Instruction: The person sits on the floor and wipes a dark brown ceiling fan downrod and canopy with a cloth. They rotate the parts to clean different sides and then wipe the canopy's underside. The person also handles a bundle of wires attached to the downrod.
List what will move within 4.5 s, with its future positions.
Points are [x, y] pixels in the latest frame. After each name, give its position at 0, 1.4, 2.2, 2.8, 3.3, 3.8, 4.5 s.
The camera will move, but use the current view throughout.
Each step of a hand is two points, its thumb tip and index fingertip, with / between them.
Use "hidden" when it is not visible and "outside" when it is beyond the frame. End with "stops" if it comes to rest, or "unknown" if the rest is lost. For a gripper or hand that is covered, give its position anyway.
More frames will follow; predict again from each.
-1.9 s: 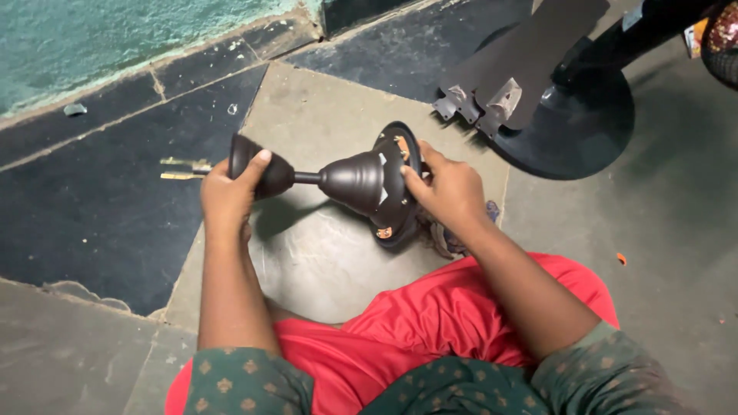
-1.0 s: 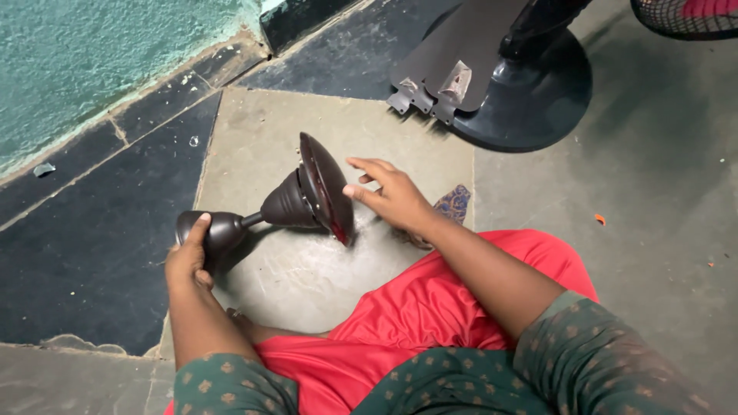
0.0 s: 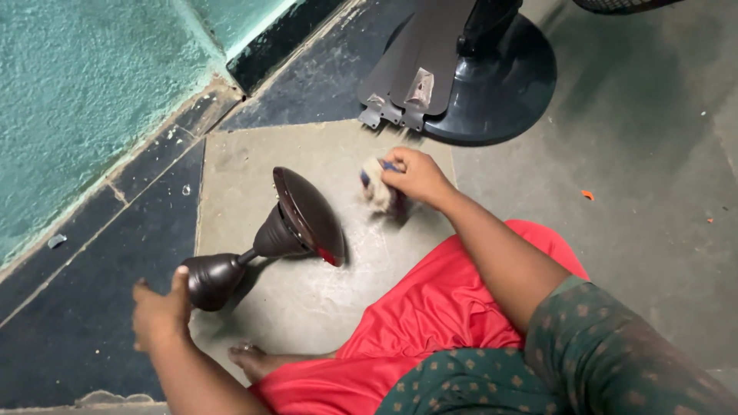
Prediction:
patterned beige, blue and red cloth: [382, 190] [299, 167] [313, 178] [300, 182] [298, 185] [310, 185] [298, 189]
left hand: [183, 271]/[143, 283] [283, 200]/[279, 188] [284, 201]/[280, 186] [281, 200]/[280, 186] [281, 200]/[278, 187] [281, 200]/[278, 187] [297, 203]/[279, 187]
right hand: [384, 181]/[384, 175] [306, 193]/[302, 175] [308, 191]/[304, 175] [302, 214]/[302, 181] [300, 213]/[305, 184] [312, 191]/[309, 188] [295, 218]/[298, 194]

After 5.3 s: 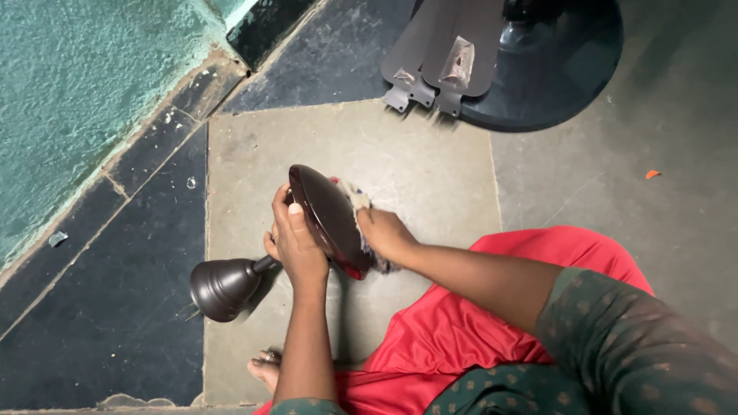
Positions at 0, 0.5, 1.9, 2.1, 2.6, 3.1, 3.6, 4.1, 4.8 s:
patterned beige, blue and red cloth: [363, 219] [347, 249] [337, 193] [324, 204] [326, 198] [339, 200] stops
right hand: [362, 209]/[365, 230] [339, 262]/[358, 254] [337, 193]/[326, 178] [343, 213]/[321, 199] [344, 211]/[322, 198] [335, 239]/[330, 188] [330, 236]/[329, 186] [333, 239]/[330, 185] [338, 248]/[328, 186]

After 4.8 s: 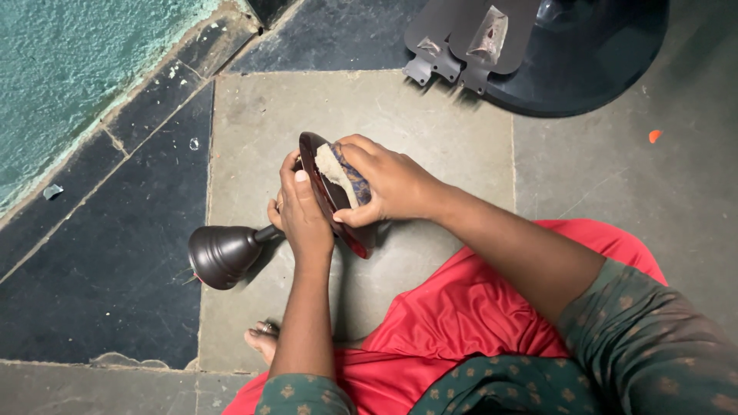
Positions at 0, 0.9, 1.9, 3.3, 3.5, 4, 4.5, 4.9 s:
patterned beige, blue and red cloth: [344, 174] [340, 168] [341, 168] [344, 164] [339, 177] [339, 178] [362, 170] [347, 170]
right hand: [341, 219]/[335, 153] [329, 205]/[333, 151] [331, 212]/[330, 152] [332, 164]/[330, 149] [337, 178]/[327, 167] [333, 176]/[323, 164] [355, 138]/[358, 144] [333, 170]/[322, 155]

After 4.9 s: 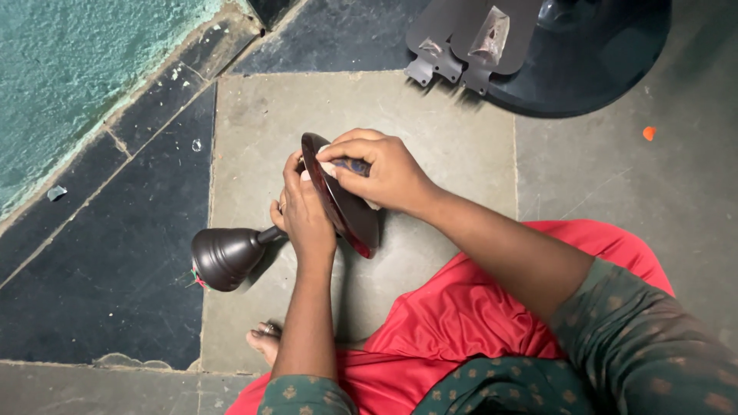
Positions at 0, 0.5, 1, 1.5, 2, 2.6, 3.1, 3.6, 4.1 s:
patterned beige, blue and red cloth: [351, 172] [353, 194] [354, 201] [356, 206] [358, 205] [368, 221] [351, 218] [356, 204] [355, 218]
right hand: [337, 171]/[325, 156] [323, 171]/[319, 162] [330, 186]/[325, 179] [339, 192]/[333, 188] [361, 231]/[352, 233] [360, 192]/[354, 186] [337, 196]/[330, 190] [356, 217]/[341, 215] [348, 209]/[336, 208]

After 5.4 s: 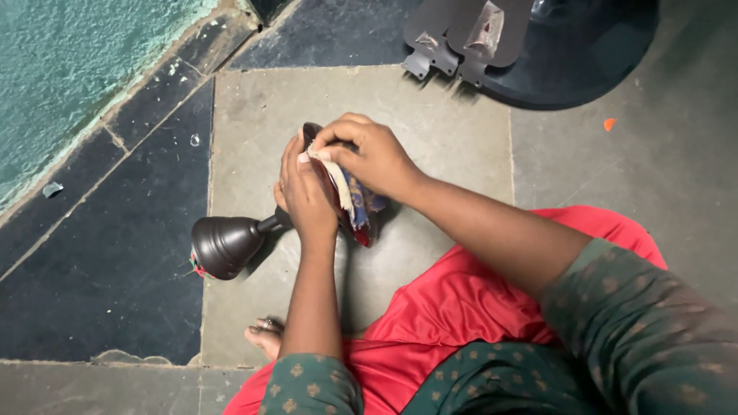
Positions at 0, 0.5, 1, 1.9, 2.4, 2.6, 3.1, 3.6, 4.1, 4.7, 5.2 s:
patterned beige, blue and red cloth: [351, 190] [363, 214] [360, 203] [374, 188] [368, 171] [356, 163] [357, 173] [356, 179] [363, 180] [372, 189] [376, 196]
left hand: [302, 160]/[305, 135] [301, 156]/[305, 132] [304, 158]/[305, 136] [304, 162]/[306, 138] [315, 159]/[320, 145] [305, 164]/[314, 145] [309, 162]/[316, 145] [302, 162]/[304, 137] stops
right hand: [326, 154]/[321, 147] [354, 205]/[348, 199] [344, 188]/[337, 182] [350, 153]/[342, 147] [343, 157]/[337, 150] [341, 167]/[335, 163] [338, 165]/[330, 156] [342, 166]/[334, 160] [350, 173]/[342, 168] [350, 163]/[341, 157] [355, 170]/[351, 161]

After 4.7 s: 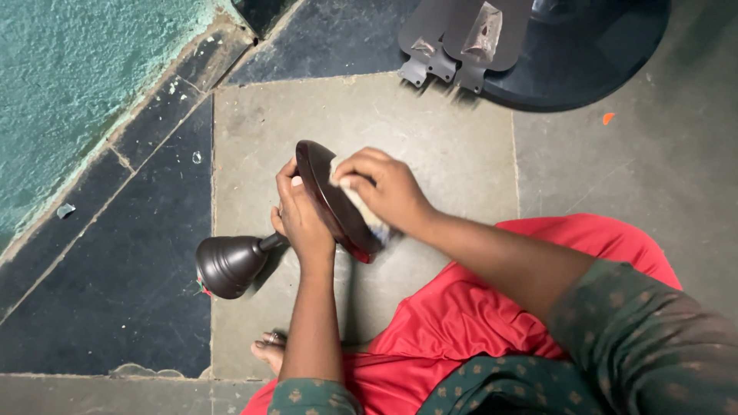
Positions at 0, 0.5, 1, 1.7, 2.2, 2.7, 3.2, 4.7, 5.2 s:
dark brown ceiling fan motor with downrod and canopies: [304, 222] [301, 220] [299, 222] [301, 219] [290, 230] stops
patterned beige, blue and red cloth: [368, 209] [374, 213] [377, 227] [379, 208] [375, 243] [375, 246] [375, 250] [377, 254] [367, 253]
left hand: [298, 182]/[300, 158] [297, 182]/[298, 156] [301, 180]/[297, 156] [301, 177]/[297, 153] [301, 191]/[289, 154] [318, 189]/[312, 162] stops
right hand: [344, 184]/[336, 178] [352, 188]/[348, 179] [355, 202]/[353, 193] [382, 240]/[382, 241] [370, 239]/[364, 229] [369, 245]/[366, 238] [367, 247]/[364, 242] [366, 251]/[364, 246] [352, 255]/[348, 248]

